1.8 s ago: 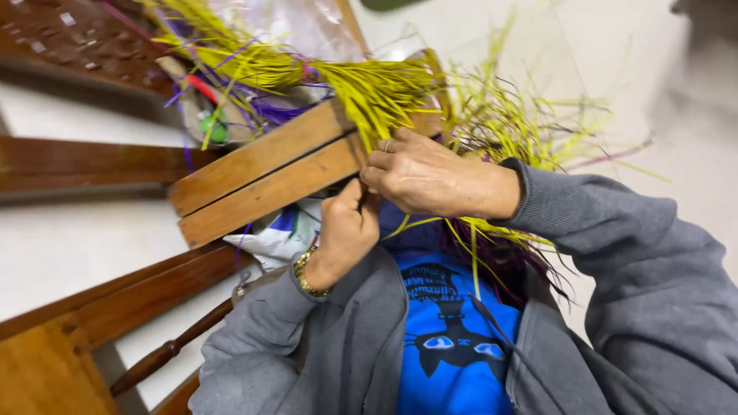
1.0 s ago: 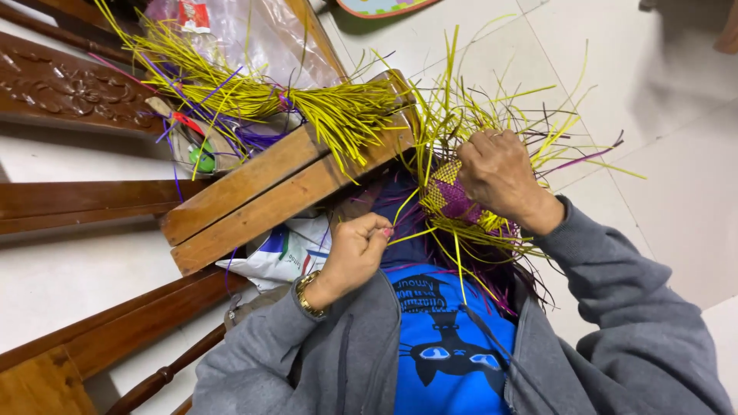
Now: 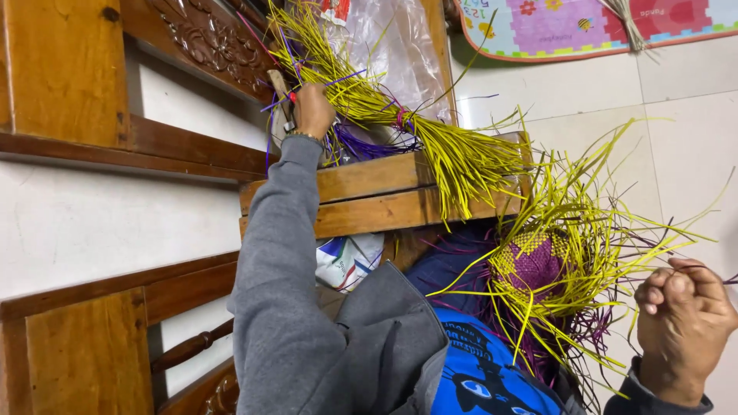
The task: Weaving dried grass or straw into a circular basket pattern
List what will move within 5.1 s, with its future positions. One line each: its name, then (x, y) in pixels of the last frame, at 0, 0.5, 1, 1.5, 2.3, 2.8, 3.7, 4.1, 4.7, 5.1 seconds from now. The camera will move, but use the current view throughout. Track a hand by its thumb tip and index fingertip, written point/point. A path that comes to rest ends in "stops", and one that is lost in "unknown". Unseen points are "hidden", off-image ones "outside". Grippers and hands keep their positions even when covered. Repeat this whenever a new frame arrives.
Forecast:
purple straw strand: (692, 266) (671, 265) (663, 267) (669, 273) (587, 396) (560, 389) (676, 411) outside outside outside
yellow straw strand: hidden hidden (322, 102) (316, 83) (464, 256) (564, 356) (580, 367) (589, 343) (586, 380) (543, 345)
left hand: (315, 104)/(323, 106) (331, 90)/(332, 93) (308, 91)/(317, 83) (305, 116)/(305, 115) (440, 264)/(454, 258) (541, 358)/(554, 356) (544, 370)/(548, 379) (489, 329)/(494, 335) (562, 342)/(567, 342) (520, 331)/(519, 339)
right hand: (677, 275)/(682, 265) (651, 272)/(649, 276) (641, 270)/(641, 272) (646, 282)/(649, 288) (577, 374)/(579, 367) (577, 373)/(570, 369) (649, 351)/(649, 348) (690, 357)/(689, 357) (614, 413)/(601, 407) outside

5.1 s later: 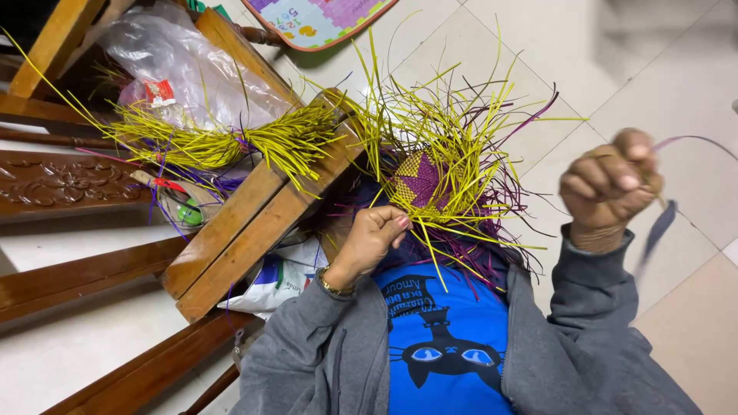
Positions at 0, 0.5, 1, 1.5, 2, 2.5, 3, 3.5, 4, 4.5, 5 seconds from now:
purple straw strand: (675, 139) (648, 153) hidden hidden hidden hidden hidden hidden hidden hidden hidden
yellow straw strand: (429, 219) (428, 223) (404, 231) (369, 202) (352, 207) (349, 207) (353, 210) (354, 212) (357, 212) (358, 215) (358, 220)
left hand: (407, 221)/(411, 228) (406, 220)/(410, 226) (388, 214)/(390, 209) (374, 205)/(383, 208) (366, 215)/(371, 207) (377, 206)/(380, 205) (384, 208)/(386, 209) (388, 207)/(393, 208) (385, 212)/(394, 213) (389, 214)/(395, 214) (387, 218)/(394, 219)
right hand: (649, 160)/(644, 155) (601, 174)/(601, 176) (423, 199)/(417, 206) (412, 195)/(408, 200) (400, 193)/(393, 197) (401, 193)/(397, 202) (415, 198)/(408, 203) (405, 201)/(400, 205) (406, 197)/(404, 199) (408, 198)/(405, 201) (404, 207)/(391, 205)

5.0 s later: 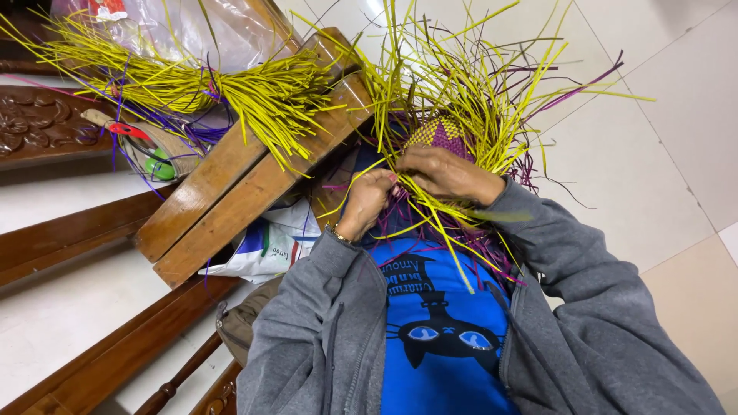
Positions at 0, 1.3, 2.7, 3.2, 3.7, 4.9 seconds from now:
yellow and purple woven straw basket: (437, 141) (439, 141) (416, 149) (421, 156) (421, 151) (420, 158)
yellow straw strand: (357, 179) (367, 191) hidden hidden hidden hidden
left hand: (391, 179)/(399, 181) (394, 186)/(404, 184) (373, 185)/(380, 187) (378, 194)/(379, 201) (377, 190)/(386, 202) (382, 187)/(388, 183)
right hand: (414, 174)/(399, 172) (405, 173)/(404, 178) (388, 190)/(381, 187) (384, 181)/(380, 177) (396, 187)/(386, 193) (400, 209)/(404, 211)

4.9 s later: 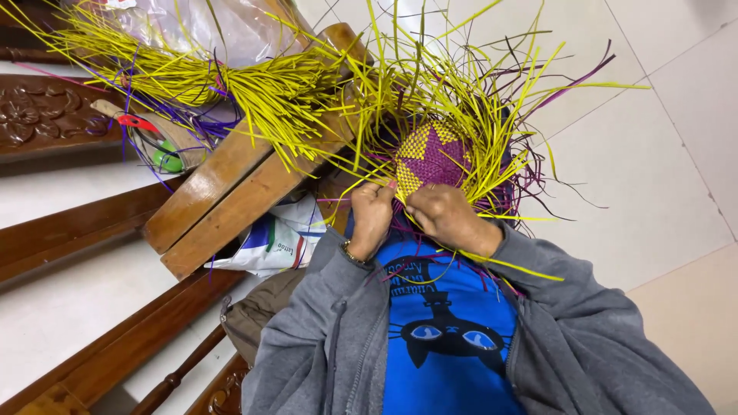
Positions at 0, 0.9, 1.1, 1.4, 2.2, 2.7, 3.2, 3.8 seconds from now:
right hand: (410, 208)/(415, 211) (407, 197)/(401, 199) (405, 197)/(406, 199) (414, 180)/(409, 183) (409, 180)/(399, 174) (409, 187)/(412, 181) (405, 173)/(396, 166) (440, 136)/(441, 136)

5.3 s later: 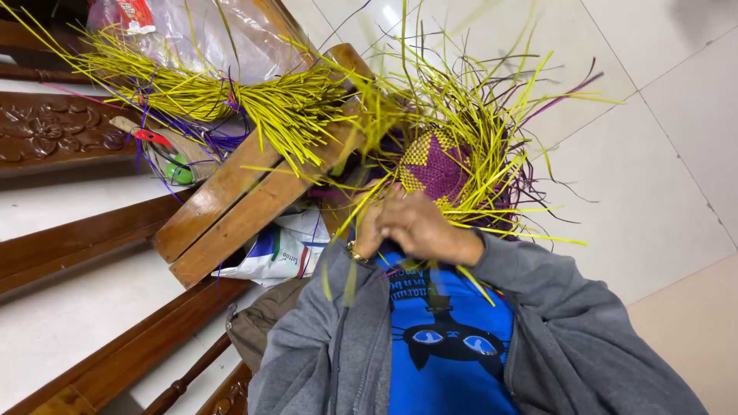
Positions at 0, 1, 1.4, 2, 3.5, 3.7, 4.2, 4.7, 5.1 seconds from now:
yellow and purple woven straw basket: (434, 167) (424, 155) (424, 155) (427, 156) (428, 160) (426, 165) (427, 163) stops
left hand: (395, 224)/(402, 196) (376, 196)/(383, 201) (379, 201)/(383, 200) (381, 198)/(386, 197) (390, 202)/(393, 200) (392, 205)/(393, 202) (388, 201)/(393, 198) (395, 195)/(399, 198) (393, 197)/(402, 196)
right hand: (380, 229)/(384, 234) (394, 184)/(385, 182) (391, 200)/(382, 197) (385, 196)/(386, 192) (396, 188)/(392, 188) (385, 198)/(380, 196) (394, 195)/(394, 197) (407, 190)/(404, 185) (392, 186)/(389, 188)

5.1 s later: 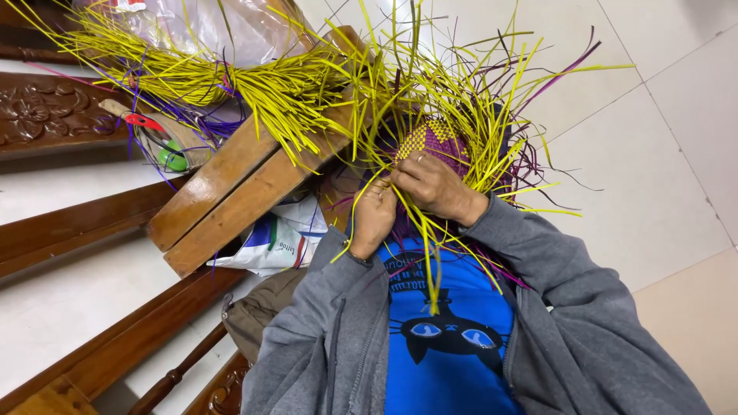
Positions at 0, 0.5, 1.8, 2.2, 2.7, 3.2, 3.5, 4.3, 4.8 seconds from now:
left hand: (395, 187)/(404, 186) (395, 185)/(399, 191) (378, 187)/(381, 189) (375, 190)/(381, 188) (380, 187)/(386, 193) (375, 185)/(380, 194) (375, 189)/(384, 194) (375, 191)/(385, 188) (379, 187)/(380, 184)
right hand: (395, 175)/(391, 177) (412, 161)/(404, 160) (373, 204)/(373, 205) (389, 193)/(381, 188) (405, 178)/(388, 175) (390, 183)/(381, 178) (375, 185)/(374, 180) (383, 179)/(384, 179) (382, 177)/(385, 177)

